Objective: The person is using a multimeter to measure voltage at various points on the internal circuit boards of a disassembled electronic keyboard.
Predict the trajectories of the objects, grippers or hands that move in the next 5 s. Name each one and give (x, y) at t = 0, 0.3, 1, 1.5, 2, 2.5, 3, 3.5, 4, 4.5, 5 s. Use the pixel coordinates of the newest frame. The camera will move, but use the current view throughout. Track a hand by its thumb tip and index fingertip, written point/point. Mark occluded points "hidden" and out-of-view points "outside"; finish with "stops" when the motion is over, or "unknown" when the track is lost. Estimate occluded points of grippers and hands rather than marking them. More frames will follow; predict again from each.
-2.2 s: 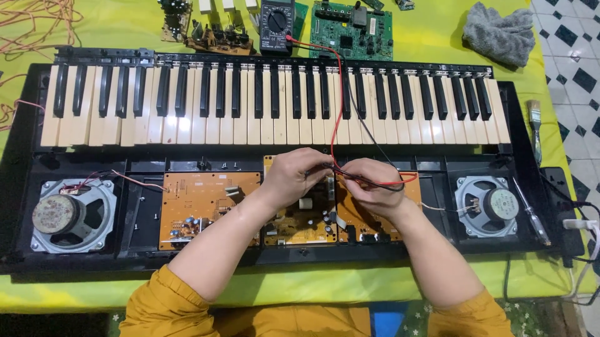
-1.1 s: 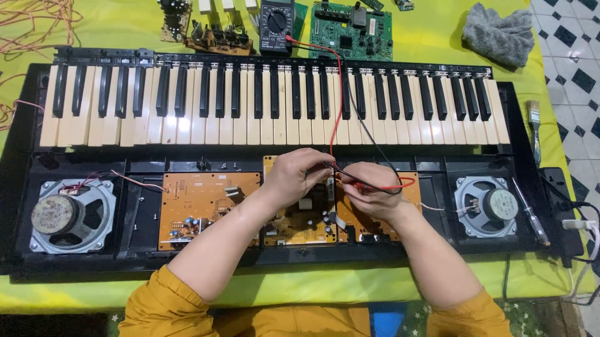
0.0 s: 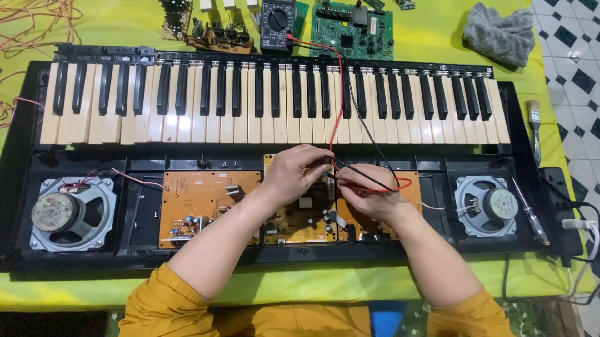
red multimeter probe: (358, 189) (359, 190) (357, 188) (357, 177) (359, 164) (357, 164) (353, 162) (359, 170) (352, 192) (350, 192) (347, 200)
black multimeter probe: (323, 161) (324, 161) (318, 176) (322, 165) (326, 156) (317, 142) (319, 139) (332, 146) stops
left hand: (328, 162)/(332, 154) (329, 165)/(332, 157) (334, 178)/(336, 171) (340, 197)/(346, 199) (329, 161)/(328, 147) (320, 143)/(315, 138) (321, 141)/(318, 131) (337, 151)/(336, 136) (337, 154)/(340, 139) (336, 150)/(341, 135) (333, 154)/(336, 139)
right hand: (339, 184)/(336, 182) (339, 184)/(337, 182) (341, 184)/(336, 185) (341, 176)/(339, 173) (345, 165)/(350, 159) (344, 164)/(350, 155) (348, 160)/(352, 152) (340, 173)/(343, 168) (333, 189)/(334, 188) (332, 190)/(334, 188) (329, 195)/(329, 195)

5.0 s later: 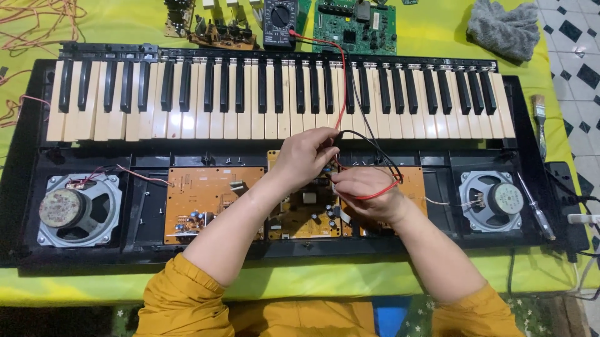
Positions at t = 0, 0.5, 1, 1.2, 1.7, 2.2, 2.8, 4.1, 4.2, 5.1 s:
red multimeter probe: (351, 195) (343, 204) (344, 204) (346, 201) (347, 195) (347, 193) (346, 190) (352, 181) (350, 173) (319, 191)
black multimeter probe: (334, 142) (331, 142) (329, 142) (329, 142) (328, 143) (328, 143) (329, 150) (312, 141) (311, 141) (295, 150)
left hand: (337, 149)/(339, 134) (333, 147)/(334, 134) (332, 147)/(334, 135) (331, 148)/(332, 136) (331, 149)/(332, 137) (330, 150)/(332, 138) (332, 155)/(332, 145) (320, 147)/(323, 138) (318, 149)/(320, 142) (298, 161)/(300, 154)
right hand: (333, 190)/(333, 190) (333, 199)/(330, 195) (332, 198)/(329, 196) (332, 194)/(328, 193) (328, 192)/(328, 189) (327, 191)/(327, 187) (329, 190)/(329, 186) (346, 180)/(337, 174) (345, 170)/(333, 167) (303, 193)/(299, 189)

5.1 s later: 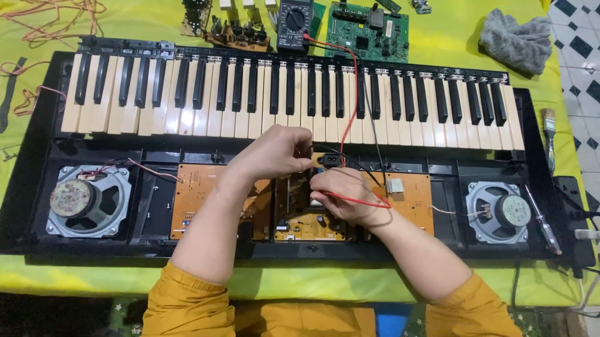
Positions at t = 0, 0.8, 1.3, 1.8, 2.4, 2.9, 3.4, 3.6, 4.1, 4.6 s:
red multimeter probe: (328, 194) (328, 187) (327, 187) (325, 191) (321, 201) (321, 207) (323, 195) stops
right hand: (312, 196)/(308, 191) (316, 189)/(313, 181) (316, 190)/(311, 181) (314, 193)/(311, 187) (307, 204)/(305, 197) (305, 208)/(301, 201) (310, 197)/(306, 194) stops

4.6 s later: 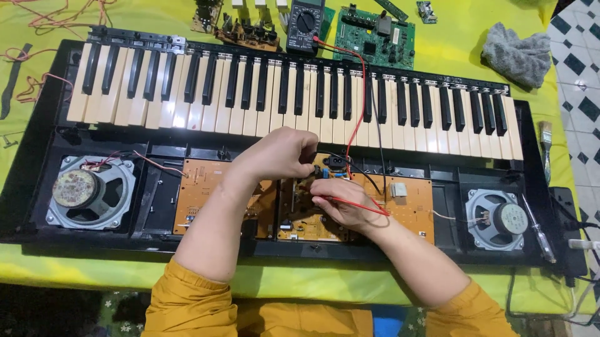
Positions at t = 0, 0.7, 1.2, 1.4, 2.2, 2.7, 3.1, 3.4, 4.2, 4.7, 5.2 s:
red multimeter probe: (328, 198) (327, 201) (328, 204) (328, 205) (327, 203) (327, 206) (326, 210) (325, 210) (324, 209) (324, 207) (337, 207)
left hand: (310, 168)/(308, 163) (313, 173)/(312, 165) (313, 173)/(312, 166) (313, 176)/(312, 168) (312, 175)/(311, 167) (313, 174)/(312, 167) (316, 182)/(314, 173) stops
right hand: (314, 199)/(309, 193) (313, 205)/(309, 198) (314, 206)/(308, 200) (314, 207)/(309, 202) (313, 206)/(307, 198) (312, 211)/(307, 204) (312, 213)/(307, 207) (314, 213)/(307, 208) (312, 213)/(304, 207) (312, 210)/(303, 206) (322, 211)/(315, 204)

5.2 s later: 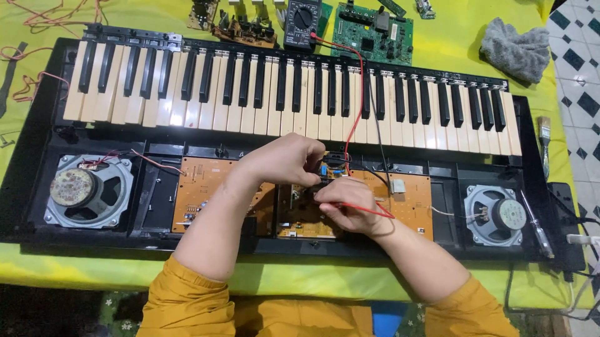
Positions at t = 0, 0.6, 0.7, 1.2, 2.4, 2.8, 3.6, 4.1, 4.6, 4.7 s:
red multimeter probe: (336, 204) (326, 208) (325, 209) (324, 207) (322, 213) (322, 214) (322, 213) (321, 201) stops
right hand: (320, 208)/(313, 201) (312, 212)/(306, 208) (312, 212)/(305, 209) (311, 212)/(305, 206) (308, 218)/(302, 212) (309, 219)/(303, 211) (309, 219)/(303, 212) (309, 205)/(305, 199) (305, 205)/(301, 200) (305, 207)/(301, 202)

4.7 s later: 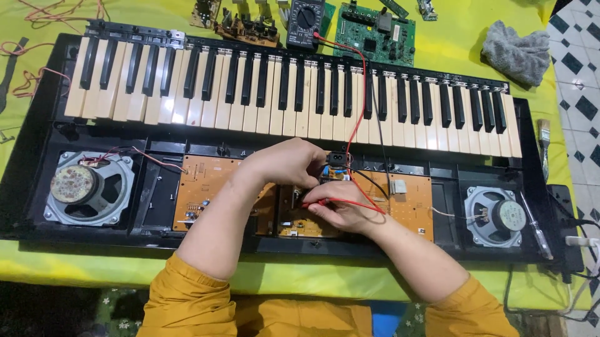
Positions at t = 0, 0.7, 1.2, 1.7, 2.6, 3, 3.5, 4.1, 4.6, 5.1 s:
red multimeter probe: (321, 202) (321, 204) (329, 207) (314, 214) (296, 224) (315, 220) (318, 212) (318, 214) (320, 223) (320, 226)
black multimeter probe: (315, 169) (312, 168) (314, 161) (283, 193) (273, 217) (268, 208) (271, 209) (276, 211) (277, 226) (280, 228)
left hand: (313, 184)/(314, 177) (314, 183)/(321, 175) (316, 177)/(325, 159) (290, 192)/(290, 190) (281, 214)/(279, 209) (278, 212)/(274, 207) (280, 212)/(277, 207) (284, 214)/(281, 208) (288, 227)/(284, 226) (291, 230)/(284, 228)
right hand: (307, 205)/(303, 200) (309, 207)/(305, 204) (324, 215)/(319, 205) (310, 225)/(311, 218) (290, 240)/(295, 234) (307, 227)/(309, 224) (308, 214)/(306, 214) (302, 217)/(301, 217) (305, 226)/(305, 225) (302, 230)/(302, 226)

